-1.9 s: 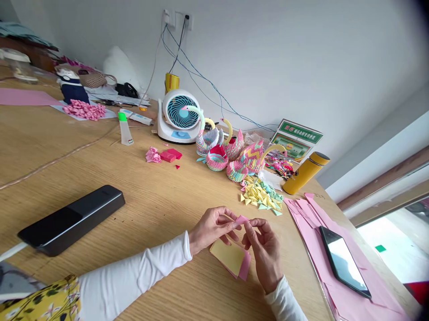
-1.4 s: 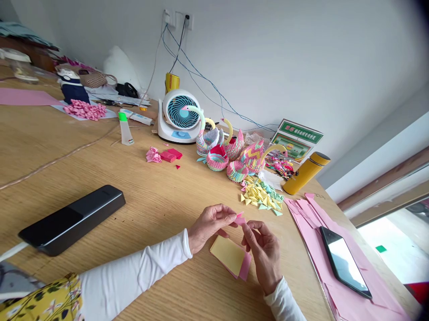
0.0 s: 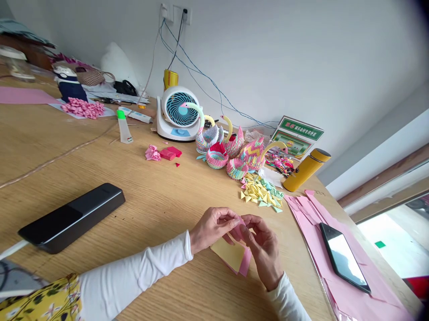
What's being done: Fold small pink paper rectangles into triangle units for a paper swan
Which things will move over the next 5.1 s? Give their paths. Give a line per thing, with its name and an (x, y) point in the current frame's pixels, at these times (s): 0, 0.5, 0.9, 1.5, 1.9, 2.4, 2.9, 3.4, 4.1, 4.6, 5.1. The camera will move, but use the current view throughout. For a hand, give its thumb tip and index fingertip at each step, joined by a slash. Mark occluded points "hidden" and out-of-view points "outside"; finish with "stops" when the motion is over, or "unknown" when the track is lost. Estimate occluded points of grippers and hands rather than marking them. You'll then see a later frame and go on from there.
small pink folded paper: (238, 230) (238, 235) (238, 233) (237, 234) (237, 234) (237, 230) (237, 230) (237, 229) (235, 220) (238, 222) (239, 226)
left hand: (245, 222)/(243, 225) (247, 228)/(246, 233) (247, 226)/(243, 233) (243, 227)/(243, 233) (241, 225)/(241, 233) (241, 224)/(240, 227) (244, 223)/(241, 228) (244, 223)/(240, 227) (239, 212)/(237, 219) (240, 212)/(240, 222) (243, 220)/(240, 222)
right hand: (243, 226)/(241, 221) (246, 224)/(243, 229) (245, 223)/(242, 228) (243, 225)/(240, 228) (243, 226)/(240, 229) (241, 225)/(240, 228) (243, 226)/(240, 227) (243, 225)/(240, 227) (241, 230)/(231, 217) (246, 221)/(241, 224) (242, 223)/(240, 225)

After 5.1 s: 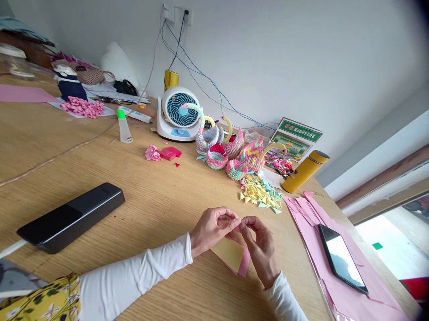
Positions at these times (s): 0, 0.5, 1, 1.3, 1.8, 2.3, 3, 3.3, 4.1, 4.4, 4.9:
left hand: (243, 220)/(239, 223) (241, 221)/(240, 227) (241, 221)/(236, 226) (240, 218)/(236, 227) (239, 215)/(232, 218) (242, 222)/(239, 221) (245, 226)/(238, 227) stops
right hand: (242, 224)/(239, 225) (241, 223)/(239, 229) (240, 226)/(238, 232) (242, 226)/(238, 231) (244, 224)/(245, 214) (242, 224)/(243, 216) (243, 226)/(242, 228) (242, 228)/(240, 226) (241, 225)/(238, 229) (250, 222)/(240, 224) (245, 223)/(240, 225)

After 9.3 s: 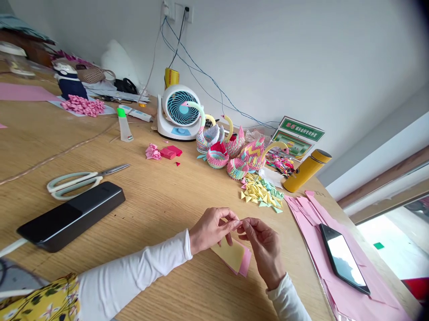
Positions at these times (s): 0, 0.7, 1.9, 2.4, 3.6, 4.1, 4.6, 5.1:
left hand: (246, 224)/(240, 228) (245, 224)/(240, 228) (243, 224)/(237, 222) (243, 218)/(240, 224) (245, 223)/(236, 224) (235, 225)/(235, 224) stops

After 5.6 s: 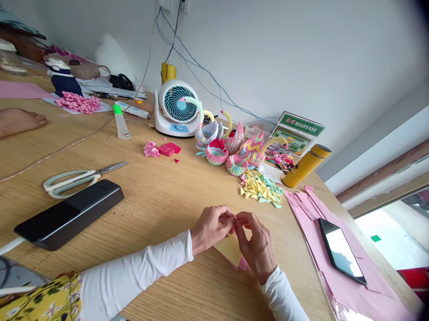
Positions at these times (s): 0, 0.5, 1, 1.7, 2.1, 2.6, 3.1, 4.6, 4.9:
small pink folded paper: (235, 224) (236, 228) (234, 224) (235, 225) (237, 223) (240, 228) (240, 215) (240, 219) (239, 221)
left hand: (236, 220)/(236, 224) (236, 221)/(237, 227) (237, 221)/(236, 227) (234, 222)/(239, 225) (241, 218)/(242, 224) (245, 221)/(239, 224) (240, 210)/(232, 210) (244, 220)/(242, 218) (243, 220)/(240, 219)
right hand: (238, 223)/(235, 221) (238, 222)/(236, 225) (239, 223)/(234, 224) (236, 221)/(235, 222) (240, 220)/(239, 220) (242, 222)/(246, 219) (241, 217)/(247, 209) (239, 217)/(237, 212) (239, 221)/(235, 214)

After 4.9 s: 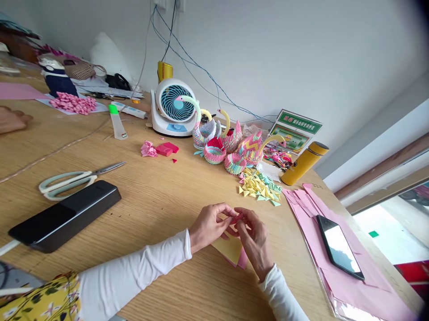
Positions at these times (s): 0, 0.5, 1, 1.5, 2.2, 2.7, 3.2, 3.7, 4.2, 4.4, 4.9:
left hand: (241, 218)/(238, 218) (243, 218)/(237, 217) (243, 218)/(235, 219) (241, 216)/(236, 219) (239, 217)/(236, 221) (241, 216)/(237, 221) (235, 211)/(233, 214) (240, 214)/(236, 219) (241, 215)/(237, 220) (240, 214)/(236, 218) (239, 211)/(236, 220)

